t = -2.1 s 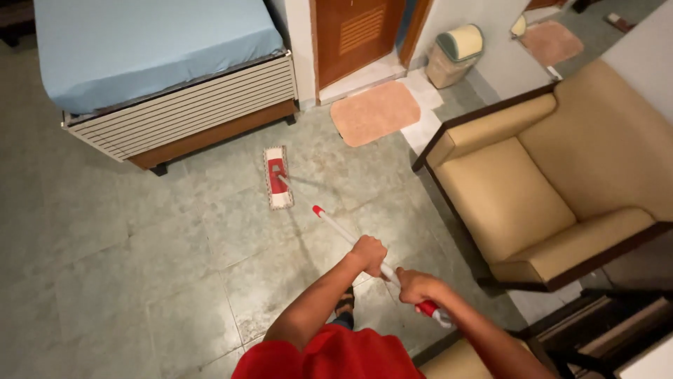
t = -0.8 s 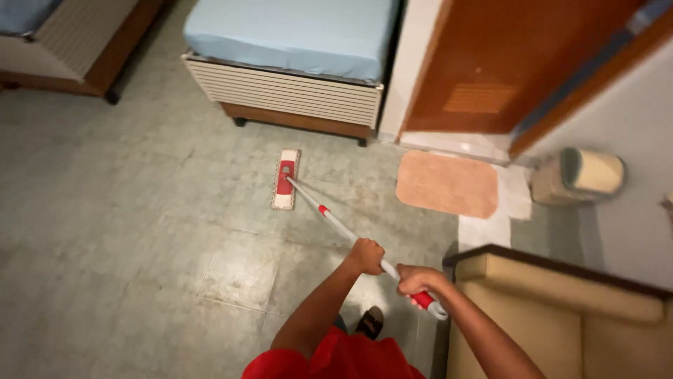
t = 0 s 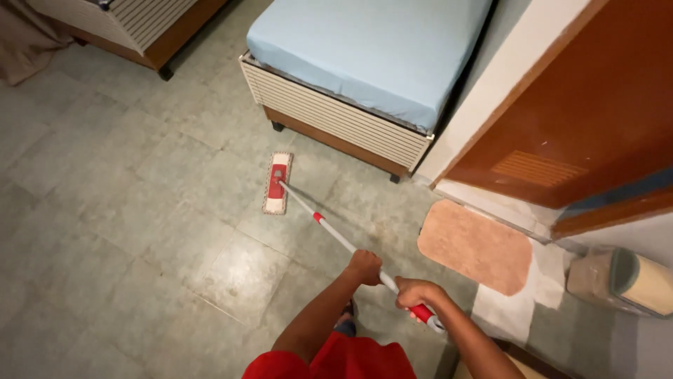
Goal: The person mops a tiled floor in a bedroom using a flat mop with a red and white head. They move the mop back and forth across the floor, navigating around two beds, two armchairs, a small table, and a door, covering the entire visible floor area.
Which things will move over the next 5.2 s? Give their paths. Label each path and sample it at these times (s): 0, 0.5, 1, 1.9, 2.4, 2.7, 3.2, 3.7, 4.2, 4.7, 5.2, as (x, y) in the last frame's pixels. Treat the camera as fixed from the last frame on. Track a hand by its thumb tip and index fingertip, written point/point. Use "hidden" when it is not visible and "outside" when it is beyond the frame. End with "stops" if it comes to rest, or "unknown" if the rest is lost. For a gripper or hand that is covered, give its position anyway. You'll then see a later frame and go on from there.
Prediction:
red and white flat mop: (318, 217) (297, 182) (279, 153) (269, 120) (243, 101) (209, 106) (148, 104) (98, 88) (59, 68) (17, 57) outside
left hand: (388, 283)/(374, 270) (363, 234)/(356, 228) (345, 189)/(342, 175) (323, 159)/(323, 157) (309, 120)/(302, 132) (282, 121)/(271, 135) (216, 138)/(220, 132) (170, 135)/(154, 132) (97, 123)/(99, 132) (57, 111)/(72, 121) (6, 127)/(8, 134)
right hand: (404, 304)/(395, 289) (379, 246)/(374, 244) (361, 196)/(353, 200) (342, 143)/(330, 148) (317, 141)/(310, 148) (279, 138)/(274, 144) (184, 146)/(190, 150) (111, 146)/(128, 147) (40, 143)/(57, 142) outside/(4, 119) outside

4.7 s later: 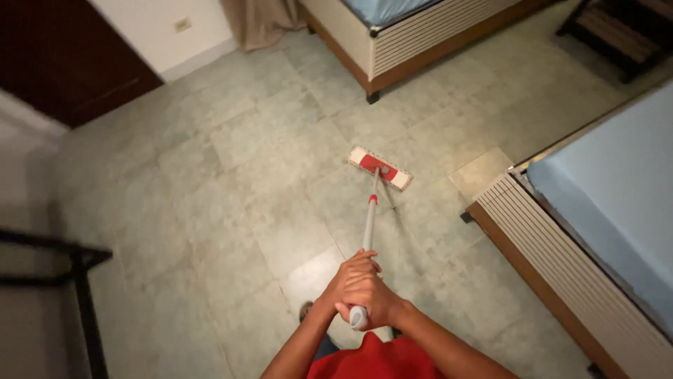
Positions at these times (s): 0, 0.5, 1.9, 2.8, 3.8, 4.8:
red and white flat mop: (373, 199) (314, 179) (326, 69) (326, 17) outside outside
left hand: (375, 271)/(379, 282) (313, 253)/(310, 257) (288, 122)/(309, 100) (280, 34)/(270, 51) (386, 11)/(374, 24) outside
right hand: (335, 303)/(350, 310) (253, 262)/(267, 272) (271, 87)/(275, 100) (297, 65)/(306, 78) (383, 45)/(386, 53) outside/(442, 4)

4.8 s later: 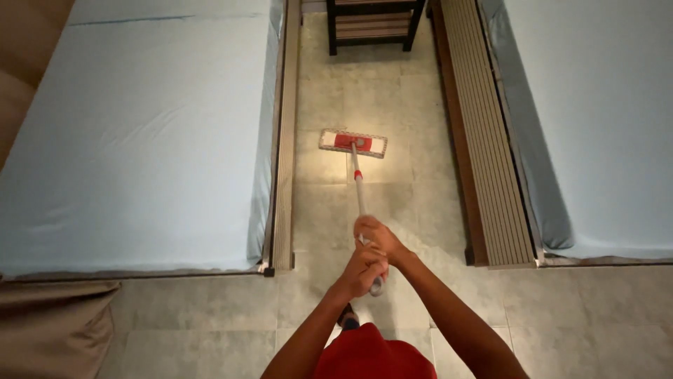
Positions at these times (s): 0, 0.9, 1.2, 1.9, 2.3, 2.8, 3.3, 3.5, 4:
red and white flat mop: (357, 175) (363, 103) (362, 84) (362, 74) (370, 76) (378, 89) (376, 129) (376, 149) (391, 189)
left hand: (389, 263)/(382, 283) (379, 162)/(379, 163) (382, 144)/(370, 154) (387, 137)/(378, 145) (393, 138)/(379, 149) (404, 155)/(386, 167) (396, 206)/(388, 201) (396, 234)/(395, 233) (418, 293)/(416, 289)
right hand: (354, 247)/(352, 236) (364, 156)/(365, 162) (363, 136)/(365, 143) (365, 131)/(368, 134) (370, 139)/(373, 142) (380, 148)/(382, 153) (378, 187)/(388, 183) (377, 208)/(385, 201) (392, 252)/(399, 242)

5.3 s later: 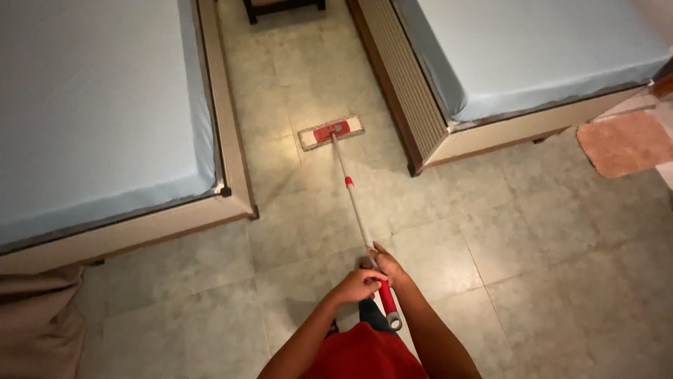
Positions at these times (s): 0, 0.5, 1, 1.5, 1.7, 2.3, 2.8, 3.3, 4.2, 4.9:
red and white flat mop: (349, 181) (355, 232) (388, 290) (403, 324) (400, 314) (379, 253) (373, 213) (383, 174) (366, 89) (351, 43)
left hand: (382, 284)/(388, 278) (353, 307)/(350, 308) (370, 331)/(365, 334) (377, 372)/(371, 372) (403, 372)/(399, 370) (398, 339)/(405, 312) (391, 292)/(398, 268) (395, 242)/(405, 226) (378, 145)/(386, 133) (363, 99)/(368, 88)
right hand: (368, 248)/(375, 240) (379, 318)/(384, 306) outside/(424, 378) outside outside (398, 340)/(401, 327) (391, 289)/(395, 282) (393, 241)/(397, 236) (375, 135)/(381, 140) (357, 95)/(361, 83)

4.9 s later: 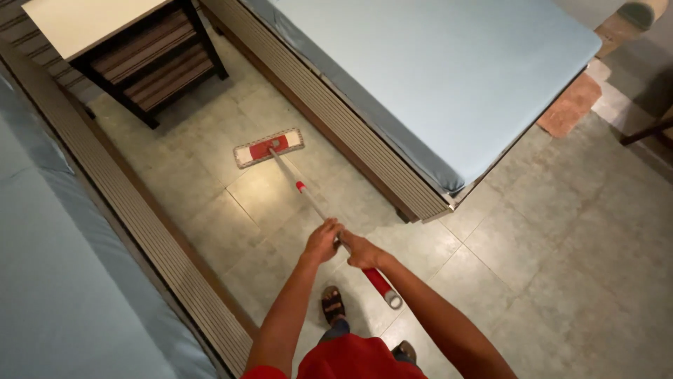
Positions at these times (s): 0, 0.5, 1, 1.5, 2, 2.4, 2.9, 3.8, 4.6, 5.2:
red and white flat mop: (301, 186) (318, 213) (366, 268) (416, 352) outside outside outside outside outside outside
left hand: (345, 241)/(345, 228) (373, 285)/(371, 262) (420, 340)/(418, 318) outside outside outside outside outside outside outside
right hand: (345, 260)/(337, 231) (375, 304)/(362, 275) (426, 368)/(412, 335) outside outside outside outside outside outside outside

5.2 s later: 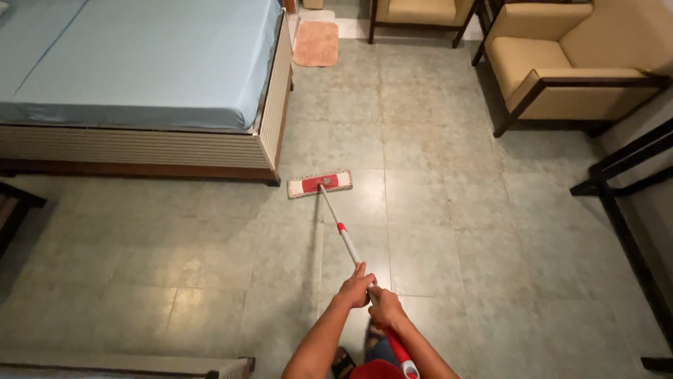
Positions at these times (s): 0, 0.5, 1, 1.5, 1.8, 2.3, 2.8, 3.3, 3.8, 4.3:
red and white flat mop: (342, 228) (339, 181) (340, 139) (328, 99) (322, 79) (322, 61) (342, 63) (358, 64) (388, 44) (406, 31)
left hand: (369, 291)/(375, 284) (361, 241)/(367, 231) (361, 191)/(365, 184) (344, 146)/(349, 141) (329, 127)/(335, 124) (326, 108)/(332, 106) (339, 113)/(346, 111) (354, 107)/(363, 105) (386, 87)/(394, 83) (404, 73)/(409, 71)
right hand: (377, 309)/(368, 292) (359, 244)/(357, 241) (368, 193)/(358, 184) (348, 146)/(342, 140) (332, 123)/(329, 118) (327, 101)/(325, 97) (337, 102)/(336, 98) (353, 107)/(351, 103) (388, 81)/(385, 78) (409, 67)/(407, 64)

